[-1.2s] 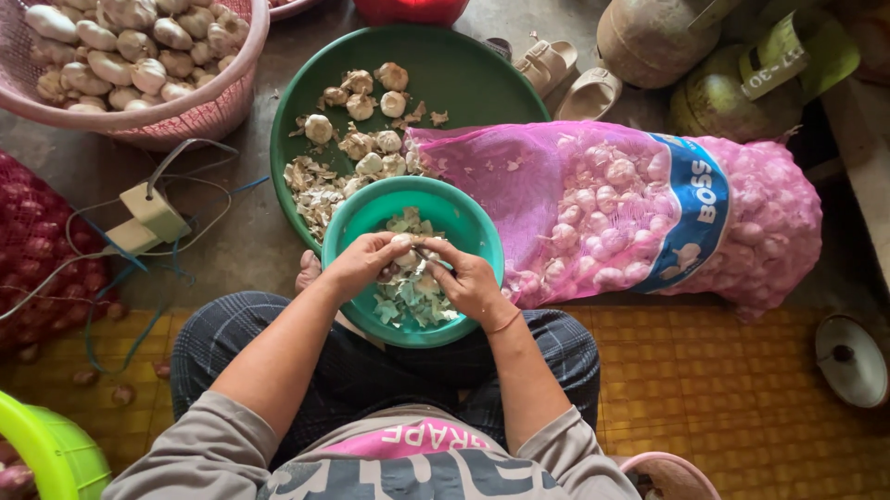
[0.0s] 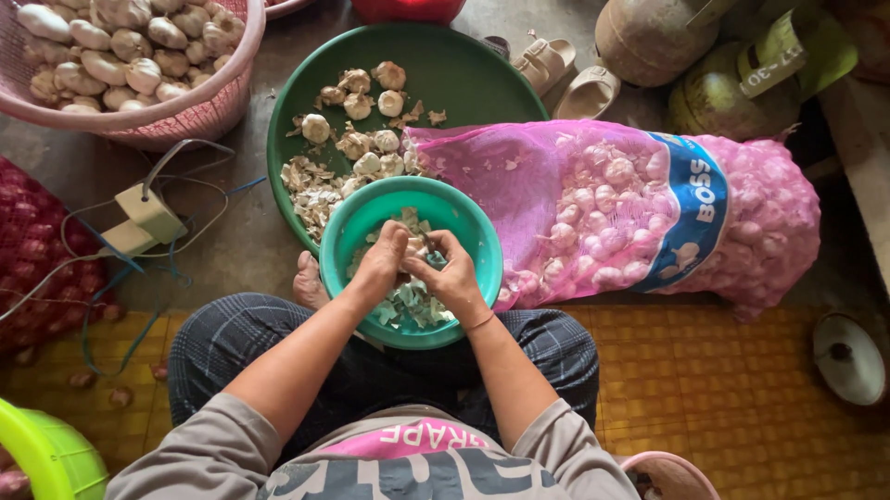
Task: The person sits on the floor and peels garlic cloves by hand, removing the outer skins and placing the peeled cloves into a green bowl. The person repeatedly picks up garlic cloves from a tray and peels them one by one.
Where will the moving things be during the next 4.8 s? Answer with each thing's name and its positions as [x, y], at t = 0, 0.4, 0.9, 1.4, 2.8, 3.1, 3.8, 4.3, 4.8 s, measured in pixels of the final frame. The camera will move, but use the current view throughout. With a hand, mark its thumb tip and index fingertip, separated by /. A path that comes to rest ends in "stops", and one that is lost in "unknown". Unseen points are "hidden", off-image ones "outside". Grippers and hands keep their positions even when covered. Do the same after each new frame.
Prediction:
small knife: [435, 257] [444, 250] [456, 237] [445, 248] [444, 254] [441, 255] [437, 261] hidden hidden
left hand: [404, 237]/[408, 242] [428, 272]/[414, 242] [425, 263]/[421, 235] [426, 267]/[410, 231] [395, 230]/[423, 248] [399, 235]/[418, 259] [400, 238]/[415, 248] [383, 231]/[402, 237] [389, 235]/[406, 243]
right hand: [412, 257]/[418, 251] [424, 244]/[422, 246] [436, 237]/[433, 238] [428, 244]/[431, 243] [416, 258]/[426, 240] [418, 253]/[423, 254] [413, 255]/[418, 251] [418, 267]/[412, 237] [414, 258]/[413, 249]

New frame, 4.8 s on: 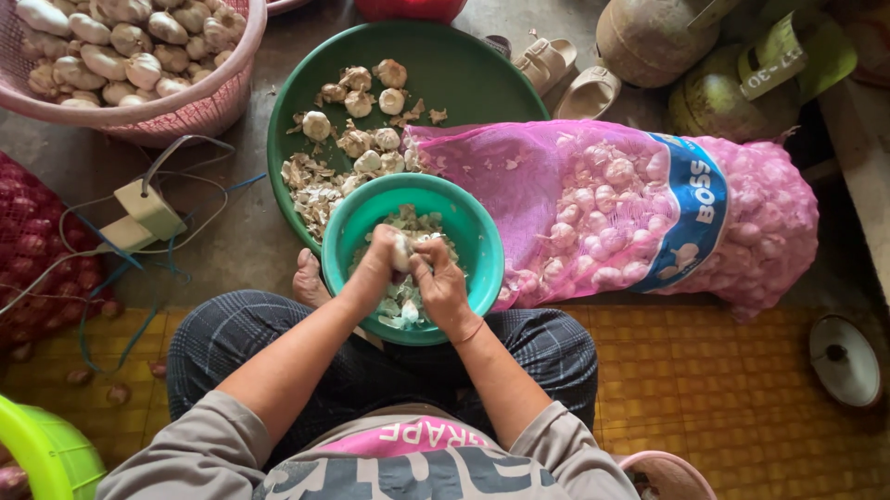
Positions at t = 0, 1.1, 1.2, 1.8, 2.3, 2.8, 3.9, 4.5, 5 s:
white garlic bulb: [367, 164] [367, 164] [367, 164] [367, 164] [367, 164] [367, 164] [360, 171] [389, 228] [405, 255]
left hand: [389, 233]/[405, 242] [425, 267]/[417, 241] [420, 263]/[410, 232] [422, 261]/[407, 230] [421, 257]/[409, 232] [411, 247]/[394, 219] [370, 188]/[384, 159] [378, 195]/[388, 210] [398, 231]/[410, 248]
right hand: [413, 257]/[413, 248] [442, 242]/[433, 239] [446, 246]/[435, 234] [440, 254]/[427, 238] [434, 254]/[425, 236] [437, 245]/[424, 235] [427, 265]/[427, 246] [402, 260]/[419, 218] [425, 243]/[423, 232]

